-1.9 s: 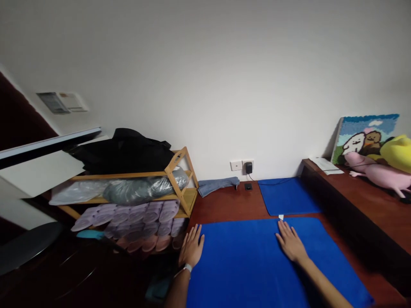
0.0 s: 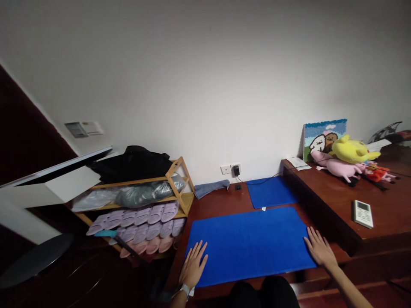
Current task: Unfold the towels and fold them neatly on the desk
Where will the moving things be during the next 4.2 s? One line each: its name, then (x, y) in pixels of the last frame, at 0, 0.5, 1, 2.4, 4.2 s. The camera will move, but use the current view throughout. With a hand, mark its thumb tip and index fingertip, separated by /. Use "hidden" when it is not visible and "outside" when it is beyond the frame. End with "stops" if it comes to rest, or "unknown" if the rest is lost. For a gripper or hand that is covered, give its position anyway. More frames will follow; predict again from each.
left hand: (205, 254)/(207, 242) (202, 234)/(202, 227) (201, 233)/(200, 225) (204, 235)/(204, 226) (194, 258)/(193, 246)
right hand: (306, 240)/(308, 229) (285, 219)/(285, 212) (284, 217)/(286, 210) (272, 222)/(274, 213) unknown

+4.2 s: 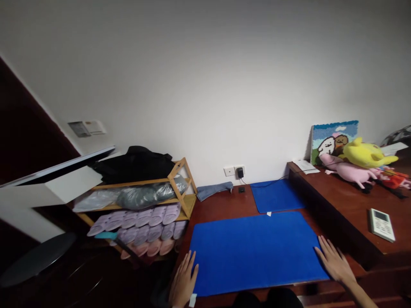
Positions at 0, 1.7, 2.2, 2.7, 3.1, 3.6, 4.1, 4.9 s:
blue towel with white tag: (255, 251) (255, 251) (255, 251) (249, 249) (240, 256) (228, 264) (228, 264) (228, 259)
left hand: (196, 265)/(195, 251) (327, 281)/(332, 276) unknown

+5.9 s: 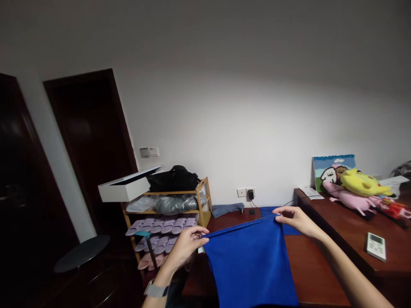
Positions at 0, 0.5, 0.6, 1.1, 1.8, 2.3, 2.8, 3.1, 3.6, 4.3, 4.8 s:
blue towel with white tag: (249, 261) (248, 263) (250, 265) (248, 259) (250, 273) (254, 273) (258, 263) (252, 268) (246, 265) stops
left hand: (211, 238)/(208, 233) (212, 243)/(209, 239) (212, 243)/(211, 238) (212, 241)/(214, 235) (215, 233)/(219, 239) (217, 256)/(223, 262) (228, 252)/(227, 253) (221, 267)/(219, 272) (215, 276)/(215, 278) (226, 264)/(228, 253) (228, 243)/(229, 238)
right hand: (276, 217)/(273, 214) (280, 225)/(278, 223) (280, 225)/(279, 224) (281, 230)/(282, 230) (287, 238)/(282, 242) (306, 246)/(298, 245) (252, 216)/(247, 215) (249, 264)/(245, 259) (266, 264)/(265, 254) (261, 242)/(262, 235) (263, 243)/(266, 236)

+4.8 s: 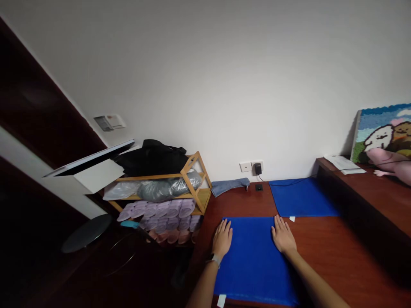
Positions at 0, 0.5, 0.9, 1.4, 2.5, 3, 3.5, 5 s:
left hand: (231, 230)/(231, 222) (237, 227)/(237, 216) (267, 232)/(266, 220) (231, 226)/(229, 216) (244, 227)/(241, 216) (234, 226)/(229, 216) stops

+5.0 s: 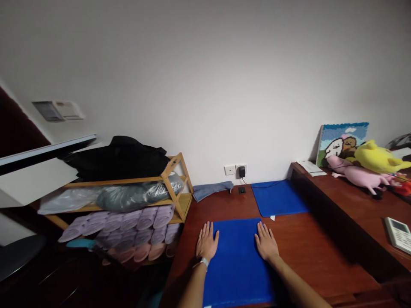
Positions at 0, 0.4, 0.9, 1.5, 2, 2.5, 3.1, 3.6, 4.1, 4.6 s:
left hand: (217, 231)/(211, 222) (219, 231)/(213, 221) (250, 245)/(246, 232) (221, 252)/(215, 238) (224, 251)/(220, 237) (246, 263)/(242, 246) (212, 272)/(207, 256) (212, 269)/(208, 254) (267, 277)/(263, 257) (209, 302)/(206, 279)
right hand: (256, 235)/(258, 224) (256, 234)/(258, 223) (257, 236)/(258, 224) (258, 241)/(260, 229) (261, 257)/(262, 242) (262, 258)/(262, 243) (262, 260)/(263, 245) (265, 278)/(266, 260) (267, 282)/(264, 263) (268, 282)/(267, 262)

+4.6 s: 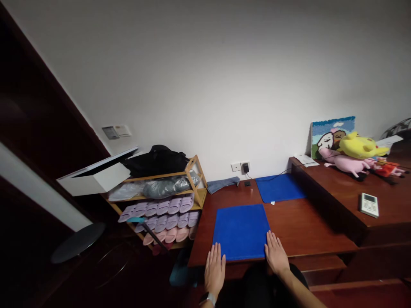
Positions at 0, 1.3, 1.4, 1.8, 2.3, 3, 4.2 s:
left hand: (222, 256)/(220, 242) (253, 227)/(253, 217) (249, 226)/(248, 217) (224, 232)/(219, 224) (224, 232)/(219, 224) (230, 224)/(226, 216) (233, 218)/(230, 210)
right hand: (266, 245)/(266, 233) (261, 230)/(263, 221) (261, 230)/(263, 221) (262, 231)/(264, 221) (260, 223)/(261, 215) (260, 224)/(262, 216) (257, 213)/(259, 207)

